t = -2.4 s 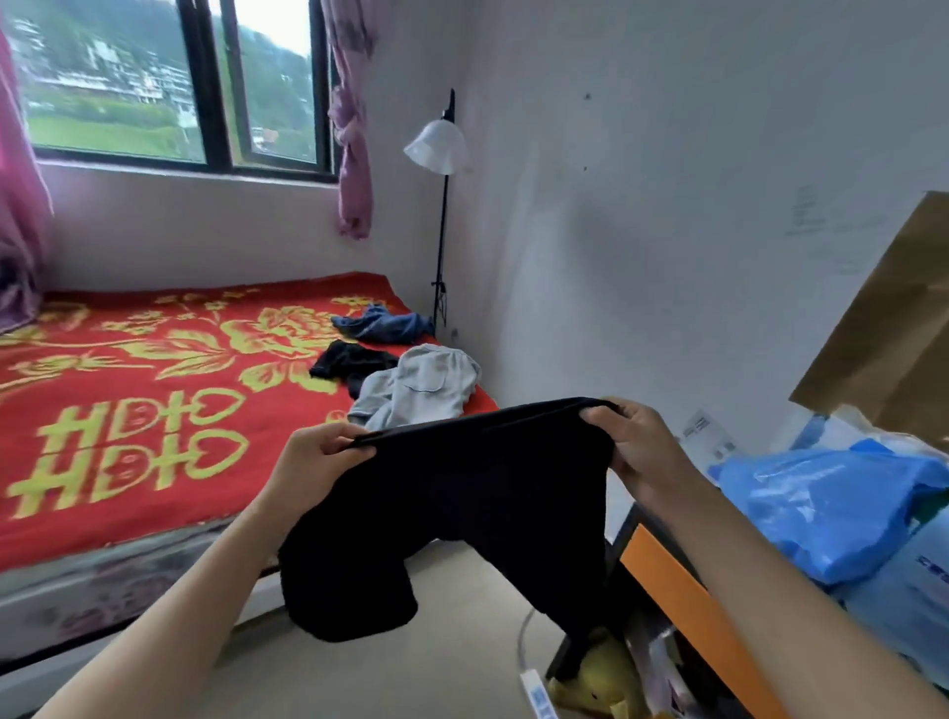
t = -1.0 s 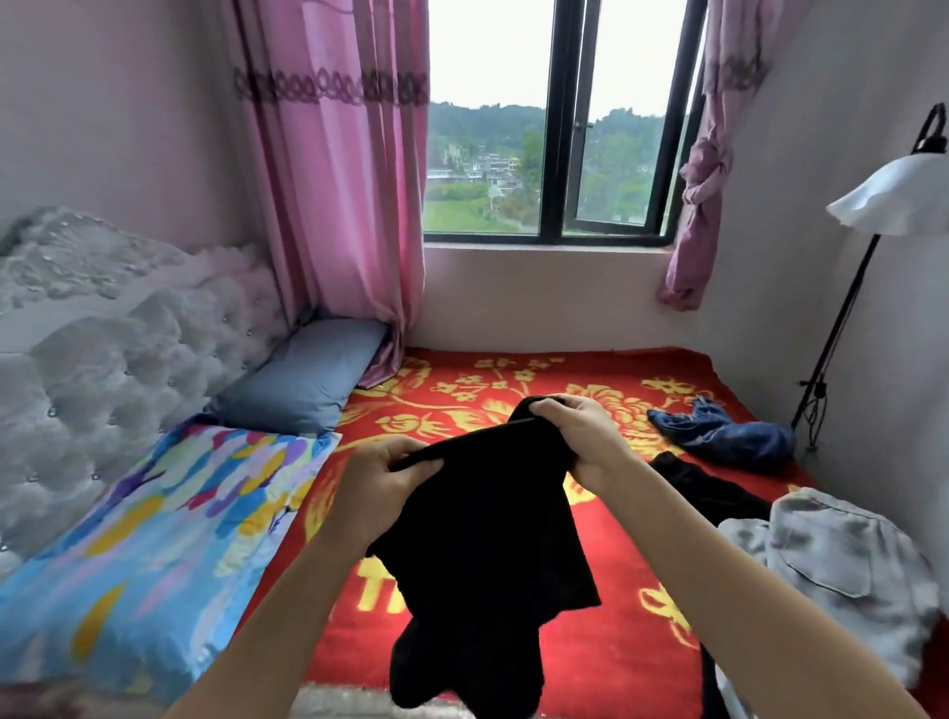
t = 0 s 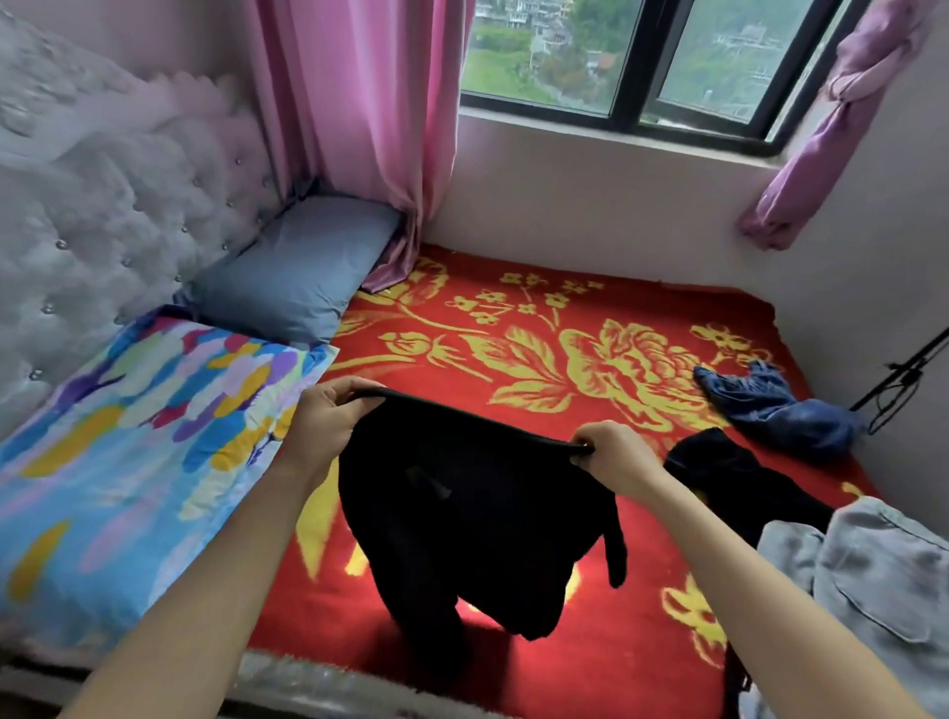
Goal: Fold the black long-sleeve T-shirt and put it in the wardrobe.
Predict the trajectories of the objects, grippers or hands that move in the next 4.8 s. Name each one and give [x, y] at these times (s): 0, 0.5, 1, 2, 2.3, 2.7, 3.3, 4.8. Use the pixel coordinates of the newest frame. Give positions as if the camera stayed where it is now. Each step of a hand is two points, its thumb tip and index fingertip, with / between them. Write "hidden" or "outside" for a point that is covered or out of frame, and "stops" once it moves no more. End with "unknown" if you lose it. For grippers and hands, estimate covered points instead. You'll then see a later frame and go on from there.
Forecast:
black T-shirt with gray square print: [472, 511] [405, 391] [436, 386] [463, 399] [461, 433] [468, 462] [483, 483] [492, 499]
left hand: [383, 398]/[393, 396] [308, 334]/[309, 331] [335, 335]/[332, 343] [314, 343]/[313, 330] [286, 371]/[295, 346] [317, 379]/[322, 375] [375, 533]/[334, 509] [360, 593]/[352, 606]
right hand: [574, 453]/[570, 457] [569, 317]/[570, 329] [599, 265]/[601, 278] [758, 318]/[749, 331] [738, 364]/[732, 384] [685, 384]/[692, 408] [568, 534]/[591, 523] [525, 628]/[521, 590]

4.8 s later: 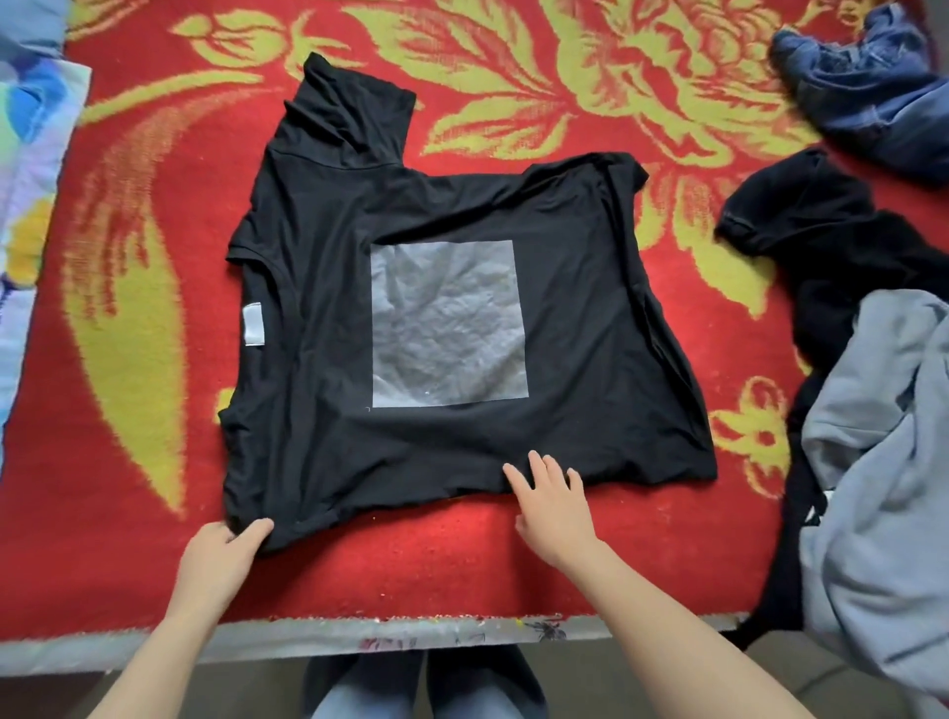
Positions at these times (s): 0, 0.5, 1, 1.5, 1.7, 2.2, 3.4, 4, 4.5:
black T-shirt with gray square print: [452, 334] [452, 331] [452, 330] [450, 335] [451, 337] [463, 345] [450, 370] [466, 351] [445, 349]
left hand: [262, 521]/[248, 554] [303, 515]/[305, 523] [243, 530]/[273, 508] [264, 621]/[263, 627] [241, 622]/[243, 622] [321, 649]/[325, 650] outside [263, 436]/[227, 430] [183, 457]/[170, 442]
right hand: [523, 506]/[512, 455] [569, 539]/[554, 484] [590, 466]/[581, 455] [586, 485]/[589, 460] [652, 464]/[693, 443] [743, 457]/[756, 474] [428, 653]/[443, 655] [445, 427]/[446, 429] [428, 332]/[430, 324]

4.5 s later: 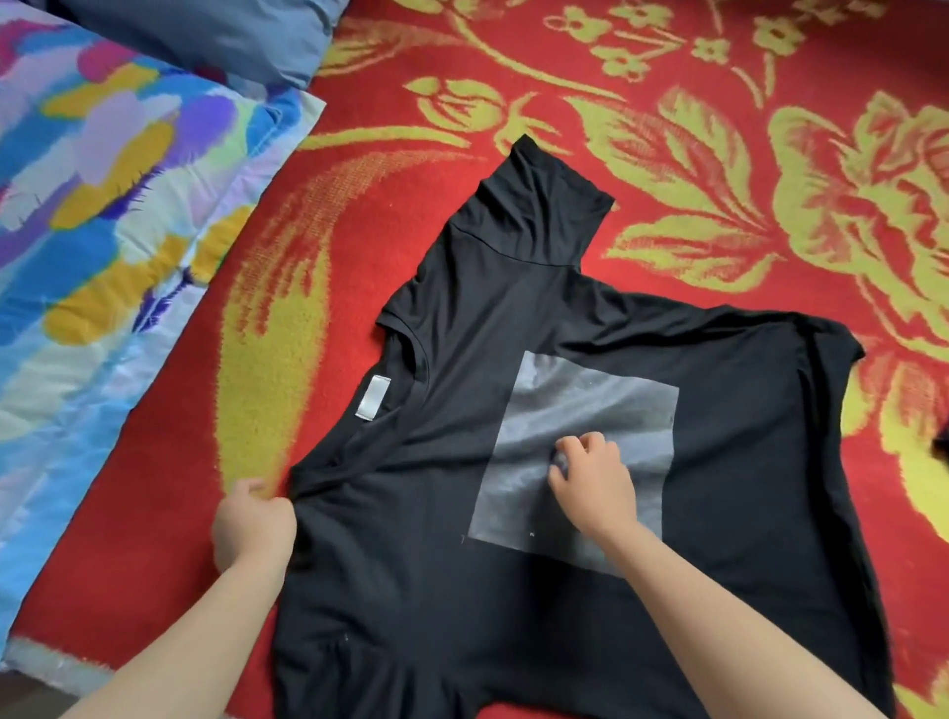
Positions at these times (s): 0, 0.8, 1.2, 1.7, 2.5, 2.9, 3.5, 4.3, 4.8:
black T-shirt with gray square print: [571, 482] [591, 427] [588, 415] [595, 409] [558, 388] [553, 354] [576, 409] [582, 476] [579, 490]
left hand: [268, 504]/[261, 479] [477, 298]/[453, 258] [523, 332]/[503, 282] [525, 338]/[510, 285] [437, 310]/[413, 264] [439, 308]/[415, 264] [438, 311]/[419, 270] [273, 610]/[264, 591] outside
right hand: [557, 455]/[559, 442] [801, 371]/[843, 366] [837, 354]/[832, 357] [666, 316]/[679, 281] [568, 212]/[590, 225] [546, 208]/[563, 168] [506, 309]/[503, 280] [490, 686]/[494, 633] outside

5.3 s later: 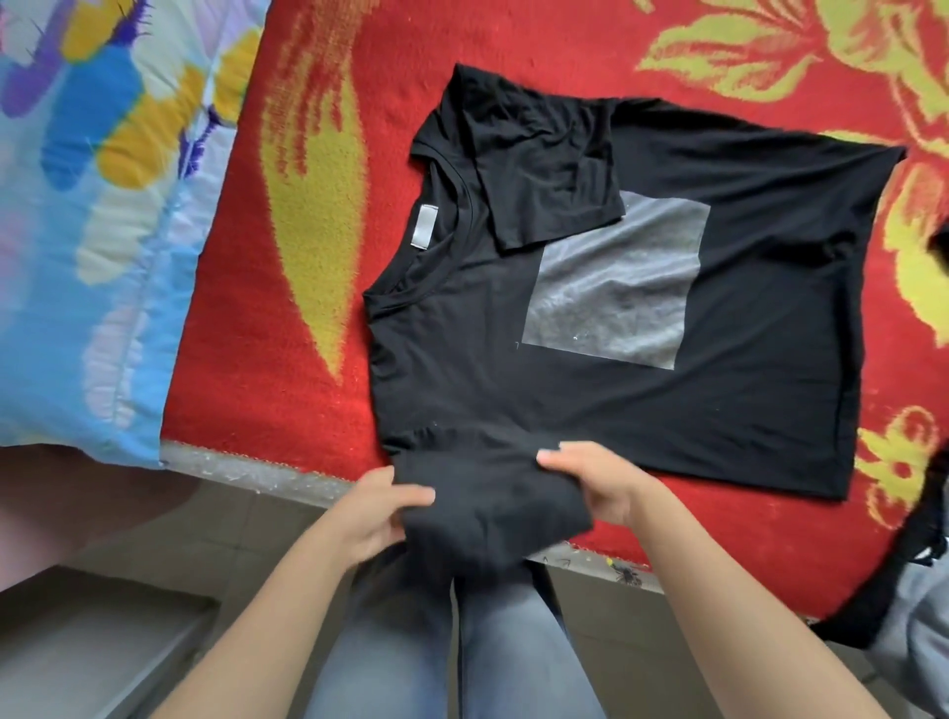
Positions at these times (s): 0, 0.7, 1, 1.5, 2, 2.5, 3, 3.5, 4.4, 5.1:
black T-shirt with gray square print: [620, 297] [625, 292] [621, 294] [620, 285] [588, 280] [578, 245] [665, 284] [678, 295] [641, 248] [649, 305]
left hand: [435, 498]/[444, 479] [401, 401]/[386, 397] [365, 424]/[363, 414] [392, 355]/[360, 342] [396, 338]/[391, 338] [403, 327]/[380, 328] [652, 379]/[642, 366] [532, 389]/[503, 374] [528, 382]/[520, 371] [543, 412]/[503, 375]
right hand: [533, 456]/[523, 461] [524, 459]/[516, 414] [530, 457]/[520, 426] [504, 314]/[501, 301] [452, 143]/[408, 115] [486, 69]/[471, 77] [732, 146]/[700, 133] [584, 168]/[552, 146] [651, 46]/[626, 42] [618, 178]/[577, 149]

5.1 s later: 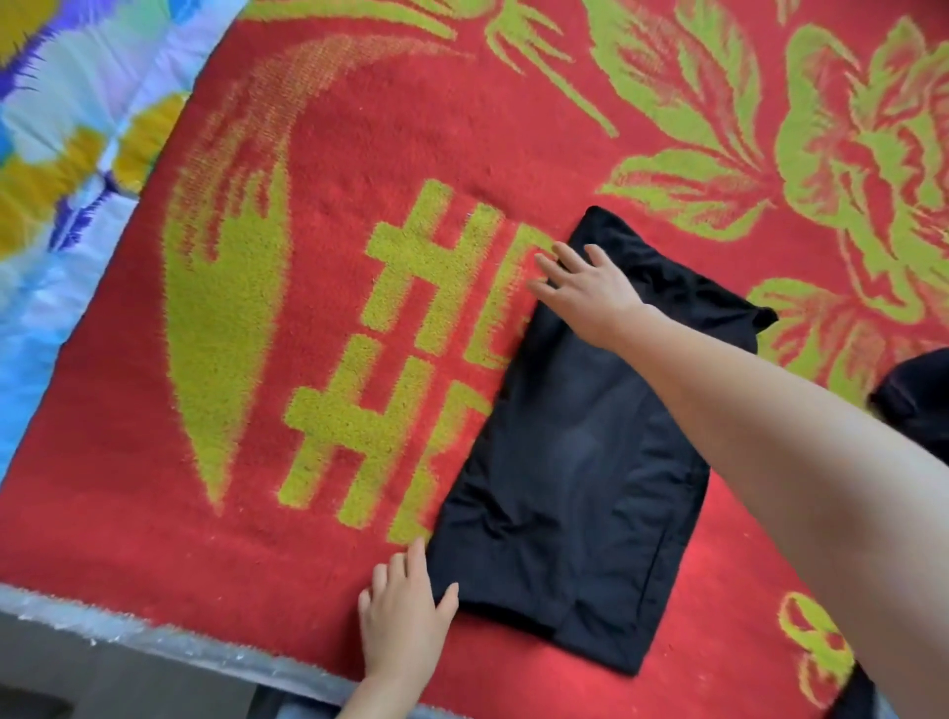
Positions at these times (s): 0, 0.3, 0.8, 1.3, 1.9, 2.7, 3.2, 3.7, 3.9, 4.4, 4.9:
black T-shirt with gray square print: [586, 452] [585, 451] [663, 457] [657, 469] [660, 481] [689, 578] [670, 437] [658, 426] [659, 440] outside hidden
left hand: [459, 563]/[420, 510] [438, 573]/[426, 583] outside [521, 620]/[529, 551] [521, 605]/[536, 595] outside/[597, 695] [597, 504]/[608, 425] [544, 486]/[596, 449] [559, 508]/[591, 455] outside unknown
right hand: [567, 305]/[528, 267] [589, 288]/[572, 270] [834, 307]/[810, 289] [603, 498]/[613, 442] [627, 623]/[611, 547] [613, 629]/[609, 603] [656, 491]/[672, 445] [645, 513]/[632, 484] [662, 539]/[649, 497] outside unknown

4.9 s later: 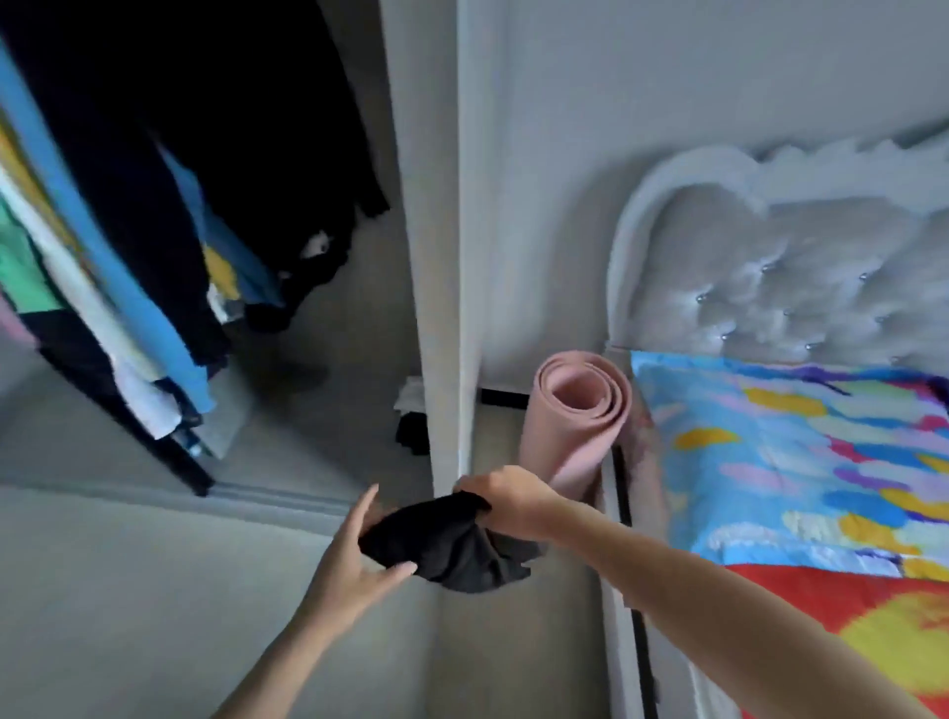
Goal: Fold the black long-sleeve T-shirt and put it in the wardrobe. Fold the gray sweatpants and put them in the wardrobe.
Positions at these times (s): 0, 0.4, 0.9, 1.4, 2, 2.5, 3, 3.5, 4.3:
black T-shirt with gray square print: [449, 543] [325, 507] [258, 470] [314, 388] [352, 392] [383, 401] [425, 380] stops
left hand: [410, 566]/[380, 486] [266, 526]/[251, 506] [228, 473]/[220, 444] [289, 414]/[269, 372] [281, 411]/[297, 379] [348, 413]/[348, 387] [379, 431]/[382, 405] [363, 388]/[367, 368] [321, 538]/[352, 518]
right hand: [476, 503]/[459, 490] [333, 442]/[313, 436] [289, 405]/[256, 372] [299, 329]/[300, 326] [358, 397]/[364, 364] [402, 381]/[402, 376] [425, 410]/[429, 407] [387, 425]/[399, 402] outside

